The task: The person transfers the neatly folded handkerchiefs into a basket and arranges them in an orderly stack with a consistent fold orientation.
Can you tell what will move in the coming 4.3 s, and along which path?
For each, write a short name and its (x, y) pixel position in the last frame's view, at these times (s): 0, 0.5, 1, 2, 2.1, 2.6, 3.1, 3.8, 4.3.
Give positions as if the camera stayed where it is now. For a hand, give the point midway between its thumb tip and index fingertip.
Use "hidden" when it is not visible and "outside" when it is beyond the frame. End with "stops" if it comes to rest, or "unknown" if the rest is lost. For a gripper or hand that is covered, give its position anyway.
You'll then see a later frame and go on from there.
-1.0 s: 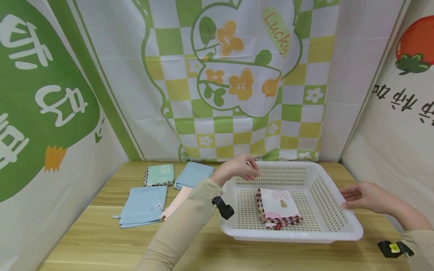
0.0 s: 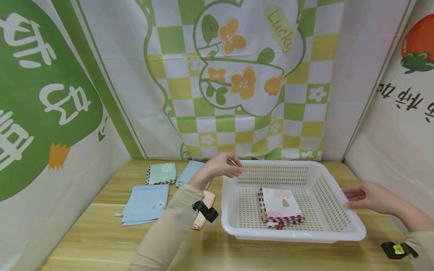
left hand: (236, 167) (225, 169) (215, 171) (199, 176) (197, 177) (189, 179) (180, 181) (167, 185) (157, 189)

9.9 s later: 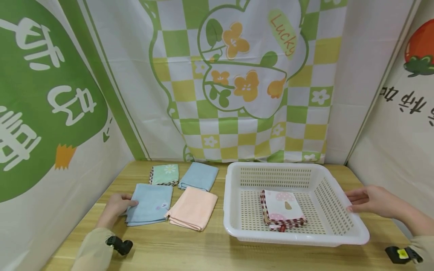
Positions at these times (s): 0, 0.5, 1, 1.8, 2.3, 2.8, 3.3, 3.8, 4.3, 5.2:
light blue handkerchief with small patch: (150, 204) (149, 202) (149, 203) (149, 203) (150, 204) (150, 202) (150, 201) (150, 198) (150, 189) (154, 182)
left hand: (131, 200) (130, 197) (130, 196) (131, 198) (131, 198) (132, 195) (134, 192) (136, 190) (135, 182) (139, 176)

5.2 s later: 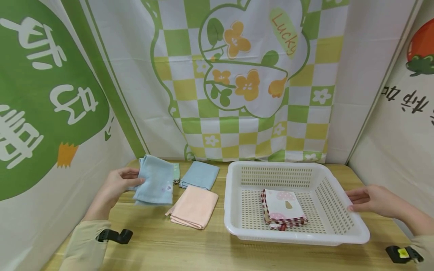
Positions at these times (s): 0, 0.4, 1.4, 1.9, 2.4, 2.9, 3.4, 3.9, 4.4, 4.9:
light blue handkerchief with small patch: (155, 181) (161, 179) (169, 174) (176, 170) (183, 168) (189, 165) (196, 164) (202, 162) (207, 161) (214, 161)
left hand: (140, 174) (145, 172) (154, 168) (160, 165) (166, 162) (172, 161) (179, 158) (185, 156) (191, 155) (198, 155)

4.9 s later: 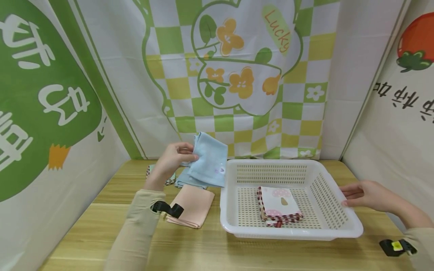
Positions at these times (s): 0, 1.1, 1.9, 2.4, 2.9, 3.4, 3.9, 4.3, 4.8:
light blue handkerchief with small patch: (209, 160) (222, 163) (229, 165) (234, 165) (241, 166) (247, 168) (252, 170) (256, 171) (261, 173)
left hand: (193, 154) (205, 155) (212, 156) (217, 156) (225, 157) (232, 158) (238, 160) (241, 160) (246, 163)

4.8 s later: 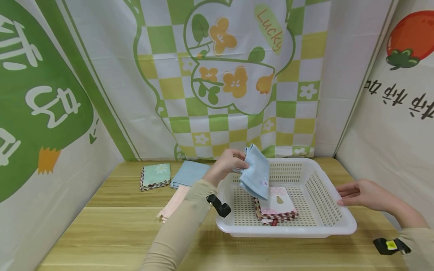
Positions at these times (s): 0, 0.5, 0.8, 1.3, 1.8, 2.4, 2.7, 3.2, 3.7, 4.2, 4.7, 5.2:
light blue handkerchief with small patch: (256, 172) (262, 175) (264, 177) (271, 179) (274, 180) (282, 182) (285, 186) (282, 193) (280, 194) (279, 195) stops
left hand: (242, 163) (246, 165) (248, 167) (254, 169) (259, 169) (266, 171) (268, 174) (267, 180) (263, 182) (261, 183) (259, 186) (257, 187)

